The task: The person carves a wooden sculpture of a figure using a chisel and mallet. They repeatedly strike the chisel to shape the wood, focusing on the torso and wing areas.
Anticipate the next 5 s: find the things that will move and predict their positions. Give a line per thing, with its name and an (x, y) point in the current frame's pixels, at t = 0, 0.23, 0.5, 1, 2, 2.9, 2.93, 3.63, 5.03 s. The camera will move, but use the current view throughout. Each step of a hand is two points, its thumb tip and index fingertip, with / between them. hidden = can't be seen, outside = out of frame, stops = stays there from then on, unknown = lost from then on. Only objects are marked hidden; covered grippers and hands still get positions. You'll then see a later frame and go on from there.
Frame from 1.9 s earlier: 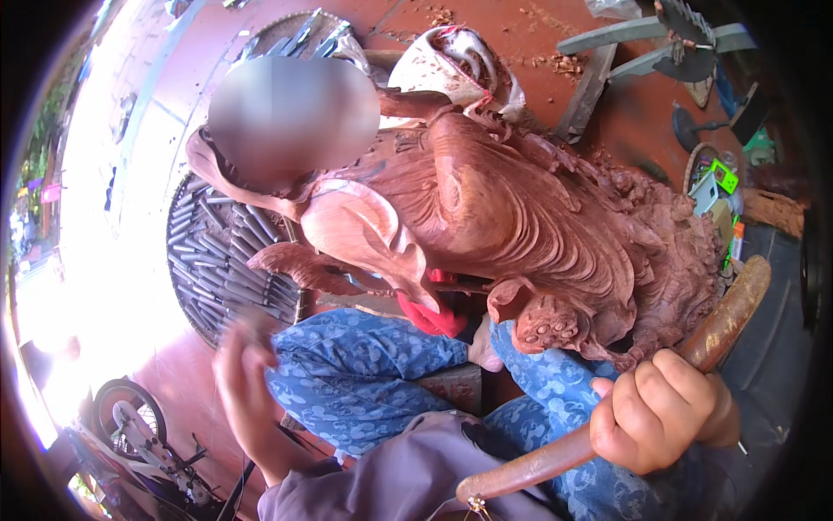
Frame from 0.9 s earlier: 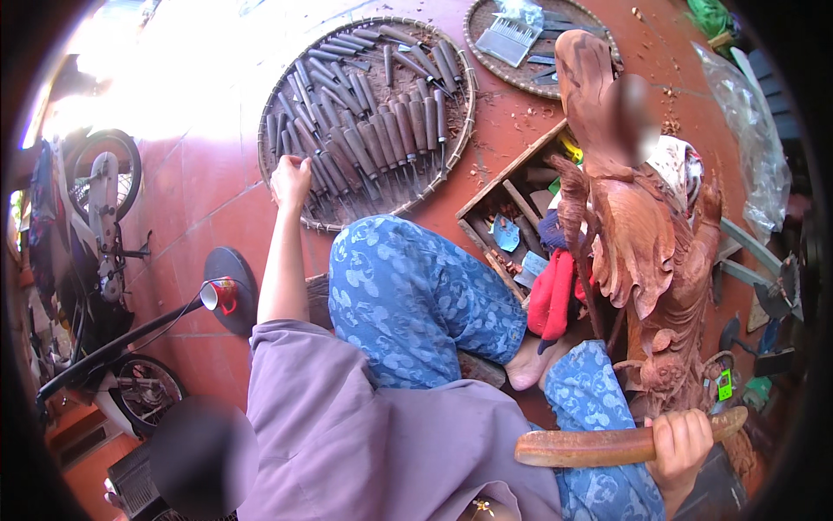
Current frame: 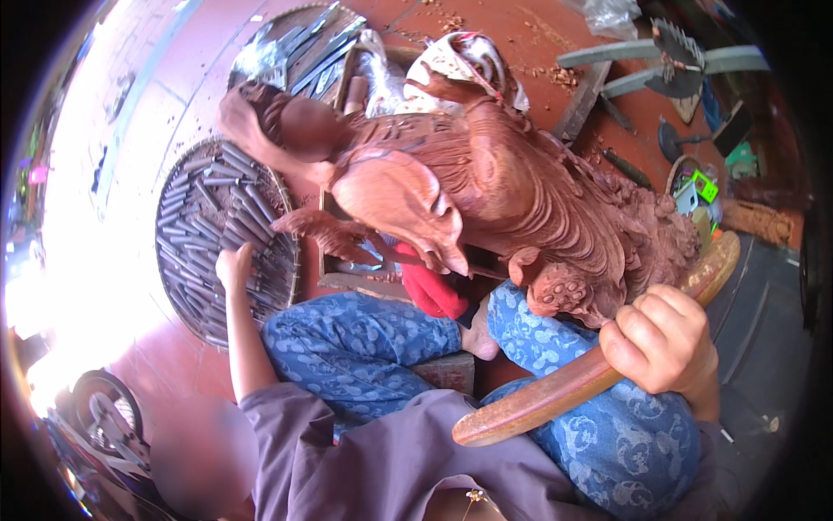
long flat wooden mallet: (618, 358) (652, 338) (669, 155) (633, 128) (511, 68) (657, 144) (625, 124) (741, 154) (797, 284)
narrow gouge with dark handle: (238, 260) (191, 273) (156, 356) (376, 344) (428, 299) (437, 261) (452, 265) (554, 308) (538, 287)
left hand: (242, 244)/(240, 263) (175, 254)/(191, 255) (73, 367)/(106, 381) (168, 434)/(370, 484) (316, 198)/(436, 374) (308, 143)/(458, 192) (308, 135)/(473, 185) (695, 357)/(638, 336) (680, 328)/(603, 305)
right hand: (616, 332)/(619, 328) (662, 286)/(670, 289) (719, 167)/(723, 133) unknown

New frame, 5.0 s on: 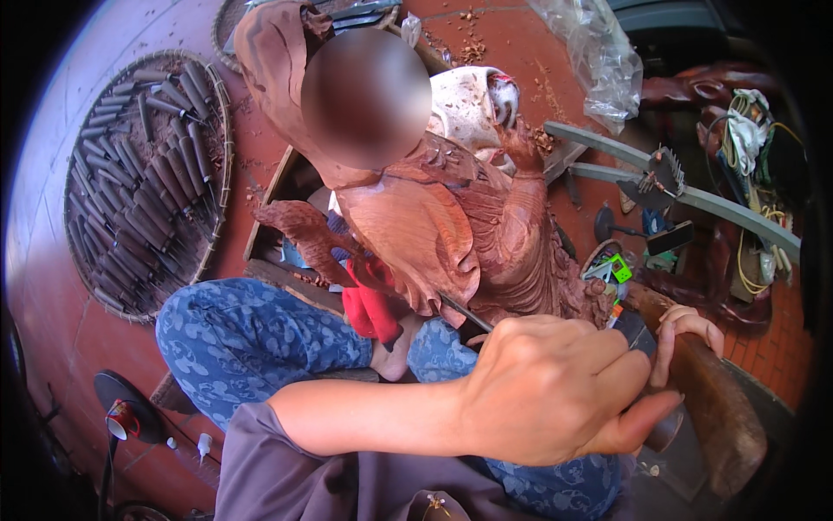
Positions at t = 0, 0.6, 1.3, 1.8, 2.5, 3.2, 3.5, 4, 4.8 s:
long flat wooden mallet: (703, 378) (714, 370) (701, 363) (695, 367) (702, 373) (688, 370) (691, 360) (684, 314) (647, 266)
narrow gouge with dark handle: (547, 361) (541, 368) (536, 401) (534, 367) (539, 362) (548, 356) (544, 427) (372, 403) hidden
left hand: (649, 406)/(600, 385) (646, 383)/(597, 385) (627, 458)/(596, 434) (635, 406)/(602, 387) (649, 384)/(604, 375) (638, 370)/(606, 368) (631, 477)/(605, 455) (416, 435)/(410, 382) (169, 188)/(150, 184)
right hand: (658, 317)/(698, 305) (687, 332)/(724, 317) (655, 324)/(703, 300) (643, 325)/(688, 296) (656, 338)/(700, 316) (670, 316)/(703, 304) (655, 301)/(700, 288) (650, 271)/(671, 267) (602, 244)/(628, 222)

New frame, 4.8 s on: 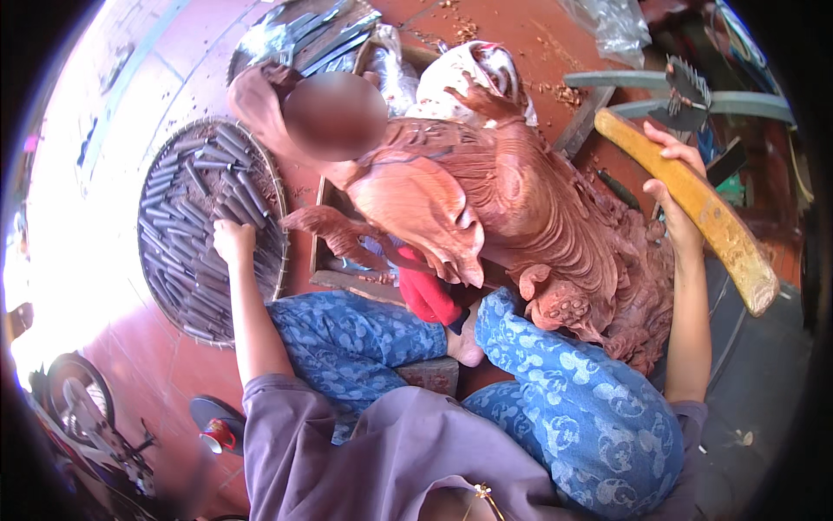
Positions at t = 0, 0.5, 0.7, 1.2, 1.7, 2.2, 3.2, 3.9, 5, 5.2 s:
long flat wooden mallet: (696, 198) (697, 219) (688, 221) (673, 230) (674, 235) (672, 236) (661, 471) (638, 180) outside (548, 486)
slim chisel with dark handle: (232, 228) (190, 363) (370, 390) (432, 369) (447, 346) (442, 346) hidden (366, 451) (369, 356) (338, 384)
left hand: (240, 226)/(222, 226) (120, 442)/(109, 393) outside outside/(468, 491) (385, 487)/(466, 455) (347, 478)/(460, 446) (278, 341)/(379, 368) (288, 487)/(390, 461) (258, 313)/(355, 370) (265, 316)/(357, 349)
right hand: (642, 184)/(663, 154) (633, 191)/(658, 157) (627, 201)/(652, 163) (618, 207)/(642, 166) (616, 210)/(641, 171) (615, 214)/(638, 174) unknown

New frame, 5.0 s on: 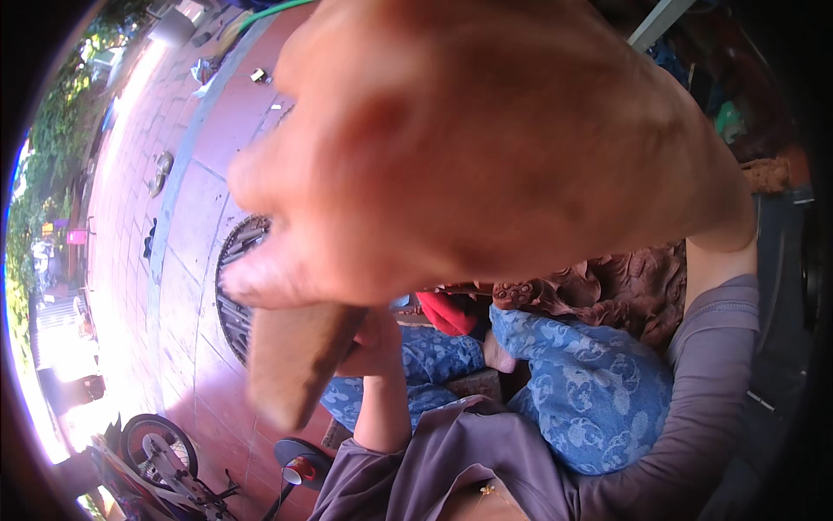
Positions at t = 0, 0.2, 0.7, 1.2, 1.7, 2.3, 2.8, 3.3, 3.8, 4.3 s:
long flat wooden mallet: (332, 313) (348, 303) (488, 267) (583, 353) (579, 352) (580, 349) (606, 395) (593, 452) (594, 436) (599, 419)
slim chisel with dark handle: (371, 332) (349, 343) (286, 371) (270, 333) hidden hidden hidden hidden hidden hidden
flared shiny gouge with wooden handle: hidden hidden hidden hidden hidden (313, 281) (264, 255) (525, 353) (499, 338) (484, 331)
left hand: (308, 312)/(362, 340) (312, 313)/(367, 331) (218, 387)/(284, 390) (246, 317)/(258, 315) (290, 294)/(285, 302) (315, 275)/(309, 276) (272, 257)/(265, 257) (540, 432)/(520, 406) (521, 411)/(498, 389) (515, 394)/(491, 381)
right hand: (399, 189)/(311, 197) (399, 196)/(308, 205) (528, 179)/(467, 152) (585, 341)/(579, 337) (590, 337)/(580, 331) (594, 335)/(581, 329) (620, 360)/(609, 362) (601, 408)/(597, 430) (604, 391)/(601, 410) (623, 353)/(626, 382)

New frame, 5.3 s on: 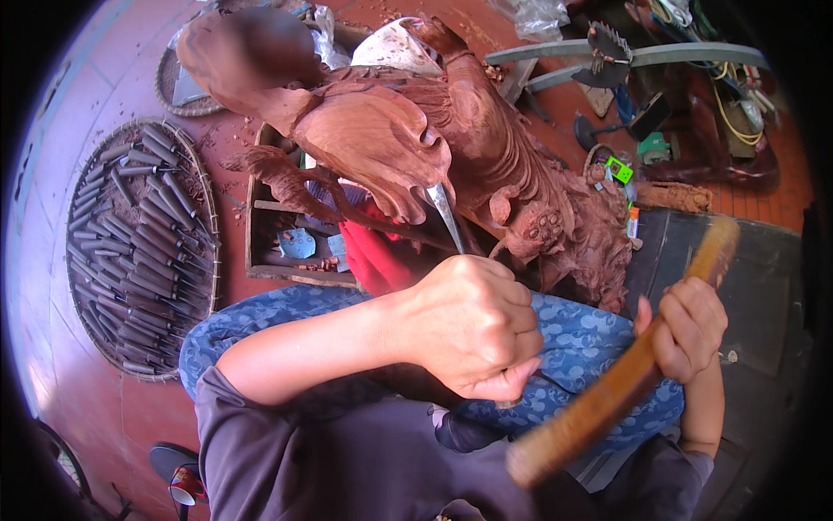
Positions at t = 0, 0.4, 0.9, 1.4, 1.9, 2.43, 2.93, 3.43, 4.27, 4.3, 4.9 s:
long flat wooden mallet: (640, 367) (641, 361) (634, 373) (642, 378) (639, 354) (628, 348) (641, 366) (634, 370) (653, 350) (650, 345) (689, 274)
flared shiny gouge with wooden handle: (474, 287) (467, 272) (469, 298) (459, 287) (451, 285) (450, 282) (457, 301) (452, 292) (454, 288) (452, 284) (549, 288)
left hand: (528, 360)/(498, 347) (520, 346)/(489, 334) (527, 387)/(499, 364) (519, 372)/(489, 356) (504, 362)/(484, 345) (503, 356)/(486, 337) (523, 375)/(492, 362) (524, 382)/(482, 366) (514, 351)/(486, 341) (519, 347)/(491, 339) (645, 358)/(602, 328)
right hand: (639, 295)/(661, 318) (641, 289)/(661, 310) (634, 308)/(667, 328) (643, 300)/(669, 324) (640, 289)/(660, 318) (642, 285)/(661, 309) (637, 310)/(656, 332) (633, 318)/(652, 337) (645, 285)/(665, 313) (646, 281)/(666, 308) (670, 209)/(696, 227)

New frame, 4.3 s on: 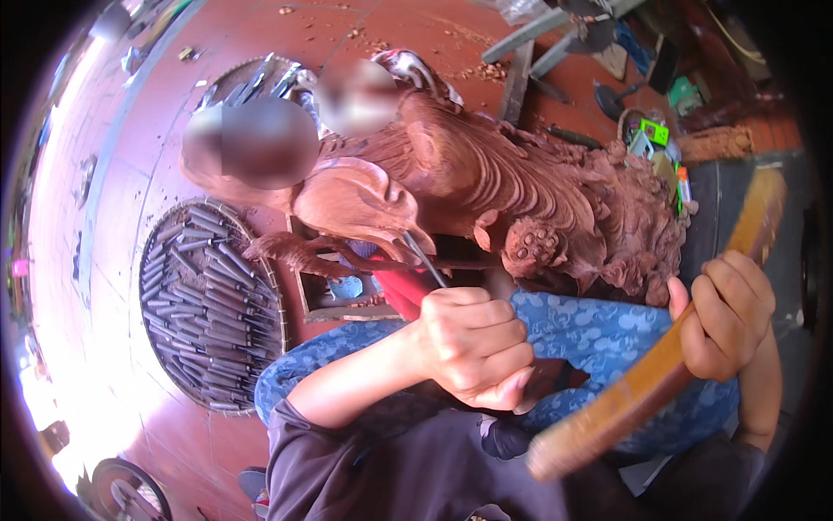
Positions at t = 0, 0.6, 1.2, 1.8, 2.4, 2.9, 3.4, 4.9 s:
long flat wooden mallet: (679, 352) (724, 257) (722, 273) (719, 248) (767, 172) (723, 255) (675, 293) (667, 347)
flared shiny gouge with wooden handle: (458, 310) (552, 303) (525, 286) (502, 267) (497, 190) (563, 321) (474, 338) (506, 311)
left hand: (529, 365)/(503, 358) (658, 375)/(603, 345) (634, 342)/(585, 333) (599, 295)/(576, 293) (544, 108)/(544, 136) (644, 406)/(609, 378) (541, 425)/(510, 408) (549, 397)/(521, 374)
right hand: (675, 274)/(695, 306) (691, 180)/(723, 196) (669, 226)/(712, 205) (667, 168)/(689, 170) (669, 141)/(680, 137) (650, 209)/(681, 178) (651, 247)/(669, 260) (657, 271)/(677, 294)

